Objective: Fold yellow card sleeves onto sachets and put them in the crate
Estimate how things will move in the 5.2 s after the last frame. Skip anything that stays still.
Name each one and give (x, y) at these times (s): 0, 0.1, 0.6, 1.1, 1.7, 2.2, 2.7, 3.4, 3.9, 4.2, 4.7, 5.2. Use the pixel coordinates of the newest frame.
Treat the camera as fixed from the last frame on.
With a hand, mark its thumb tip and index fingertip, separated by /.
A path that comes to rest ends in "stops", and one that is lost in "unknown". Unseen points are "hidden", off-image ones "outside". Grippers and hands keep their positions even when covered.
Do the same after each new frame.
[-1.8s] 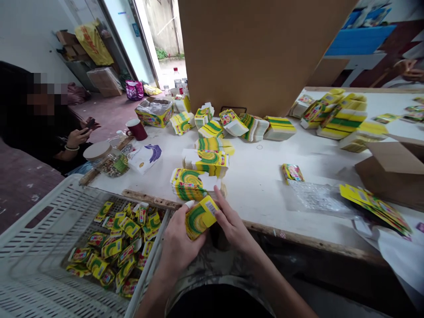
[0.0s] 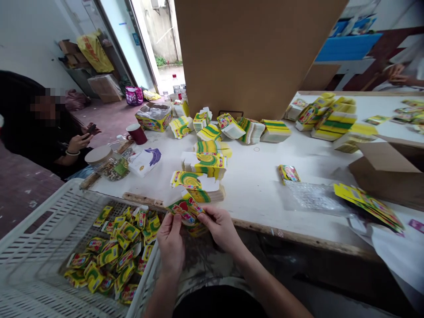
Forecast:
yellow and green card sleeve: (186, 212) (189, 209) (201, 224) (199, 226) (198, 223) (199, 220) (204, 221) (198, 217) (198, 222) (201, 221) (201, 221) (113, 235)
left hand: (179, 211)/(179, 208) (163, 213)/(168, 199) (206, 234)/(195, 209) (209, 238)/(203, 214) (198, 234)/(195, 212) (200, 228)/(194, 211) (207, 228)/(195, 212) (204, 224)/(191, 209) (205, 228)/(191, 210) (204, 229)/(192, 210) (206, 226)/(194, 211) (115, 233)/(142, 218)
right hand: (199, 213)/(193, 211) (203, 216)/(194, 213) (206, 212)/(203, 194) (203, 228)/(196, 201) (206, 235)/(198, 219) (208, 218)/(208, 193) (209, 210)/(204, 200) (201, 219)/(198, 195) (204, 217)/(201, 196) (205, 230)/(200, 196) (203, 211)/(199, 197) (196, 189)/(197, 177)

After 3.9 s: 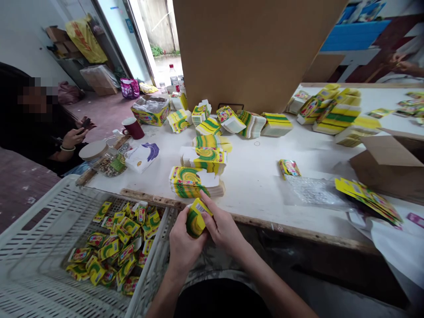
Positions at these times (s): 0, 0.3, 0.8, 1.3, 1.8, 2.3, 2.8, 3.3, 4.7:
yellow and green card sleeve: (197, 218) (200, 217) (200, 217) (110, 233) hidden hidden hidden hidden hidden
yellow and green card sleeve: (190, 176) (190, 176) (190, 176) (188, 175) (165, 216) (179, 208) (183, 211) (190, 220) (197, 214)
left hand: (204, 224)/(190, 206) (203, 225)/(191, 206) (205, 222)/(193, 207) (112, 231)/(139, 215) (150, 217)/(166, 204) (170, 211)/(176, 202) (173, 211)/(171, 206) (200, 241)/(190, 200) (197, 224)/(190, 204)
right hand: (203, 214)/(199, 192) (204, 226)/(199, 192) (202, 207)/(197, 193) (195, 185)/(195, 173) (184, 226)/(184, 205) (189, 222)/(192, 210) (194, 218)/(198, 220) (205, 224)/(193, 215) (206, 222)/(200, 210)

